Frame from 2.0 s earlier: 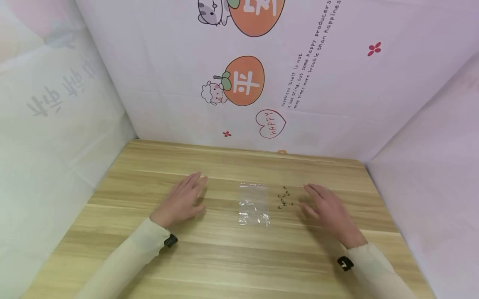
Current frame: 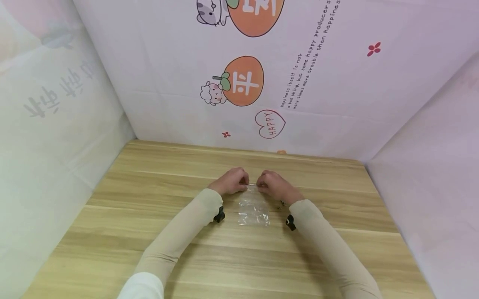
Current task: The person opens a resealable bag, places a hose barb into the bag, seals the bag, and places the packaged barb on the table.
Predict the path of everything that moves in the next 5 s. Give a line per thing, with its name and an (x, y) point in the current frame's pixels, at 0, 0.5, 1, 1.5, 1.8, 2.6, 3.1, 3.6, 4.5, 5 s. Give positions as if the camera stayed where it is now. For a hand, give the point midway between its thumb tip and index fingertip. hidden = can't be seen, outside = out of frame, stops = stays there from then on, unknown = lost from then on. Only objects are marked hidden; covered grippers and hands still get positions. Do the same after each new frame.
clear resealable plastic bag: (253, 205) (252, 206) (251, 207) (249, 212) (249, 215) (247, 213) (245, 213) stops
left hand: (252, 187) (252, 187) (253, 187) (253, 193) (256, 197) (261, 194) (259, 196) stops
right hand: (262, 188) (263, 188) (264, 189) (267, 193) (268, 194) (266, 198) (261, 202) (260, 198) stops

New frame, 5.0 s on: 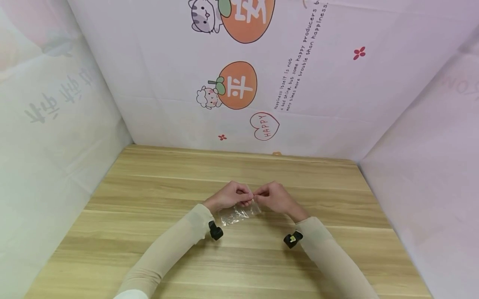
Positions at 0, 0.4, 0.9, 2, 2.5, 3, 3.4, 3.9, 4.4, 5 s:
clear resealable plastic bag: (241, 210) (242, 210) (244, 208) (245, 206) (245, 205) (246, 204) (247, 204) (247, 203) (248, 203) (250, 198)
left hand: (258, 199) (258, 199) (259, 196) (259, 196) (255, 197) (253, 197) (250, 198) (248, 198) (246, 197) (258, 191)
right hand: (258, 198) (258, 198) (259, 197) (261, 195) (262, 195) (265, 196) (266, 196) (269, 194) stops

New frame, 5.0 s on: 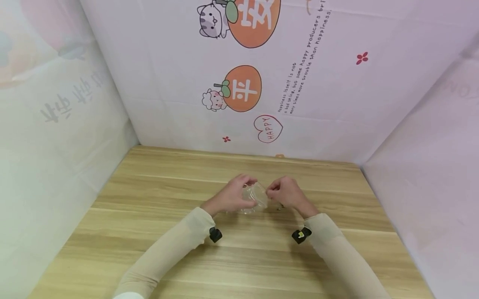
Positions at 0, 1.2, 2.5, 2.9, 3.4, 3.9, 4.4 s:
right hand: (272, 193) (271, 196) (287, 209) (285, 212) (283, 213) (282, 212) (286, 207)

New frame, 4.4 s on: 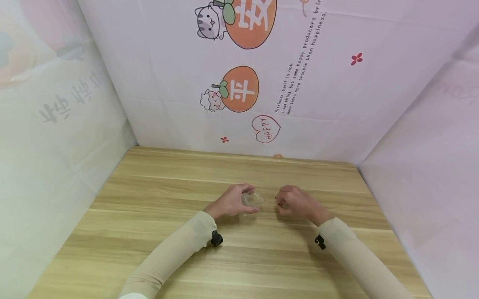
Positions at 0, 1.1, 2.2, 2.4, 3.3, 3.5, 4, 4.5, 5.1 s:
small dark hose barb: (283, 204) (265, 192) hidden hidden hidden hidden hidden hidden hidden
right hand: (284, 206) (270, 193) (261, 191) (267, 191) (288, 200) (291, 202) (292, 208) stops

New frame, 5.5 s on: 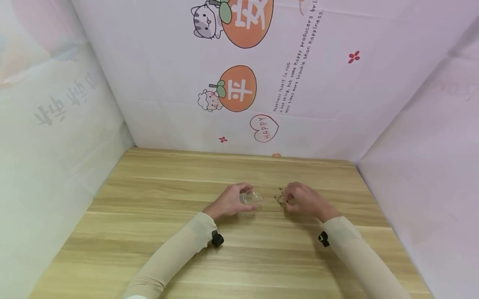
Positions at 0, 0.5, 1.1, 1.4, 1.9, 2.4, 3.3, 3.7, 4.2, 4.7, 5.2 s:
small dark hose barb: (287, 202) (285, 197) (272, 191) (261, 189) hidden hidden hidden hidden hidden hidden hidden
right hand: (291, 203) (290, 200) (276, 191) (266, 191) (259, 194) (270, 192) (288, 188) (285, 187) (284, 189) (285, 188) (279, 187)

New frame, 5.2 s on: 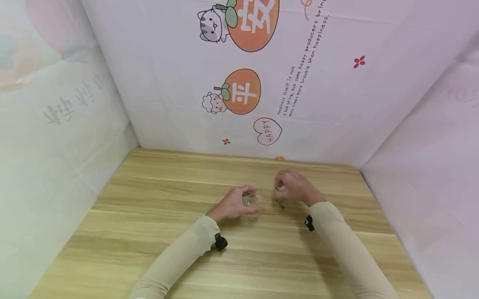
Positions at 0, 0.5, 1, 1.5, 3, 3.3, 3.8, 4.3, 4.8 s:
small dark hose barb: (276, 189) (266, 192) (260, 196) hidden hidden hidden hidden hidden hidden
small dark hose barb: hidden hidden hidden hidden (285, 199) (284, 199) (285, 197) (283, 195) (271, 193)
right hand: (282, 191) (271, 194) (265, 197) (272, 191) (291, 202) (291, 201) (291, 200) (290, 198) (277, 195)

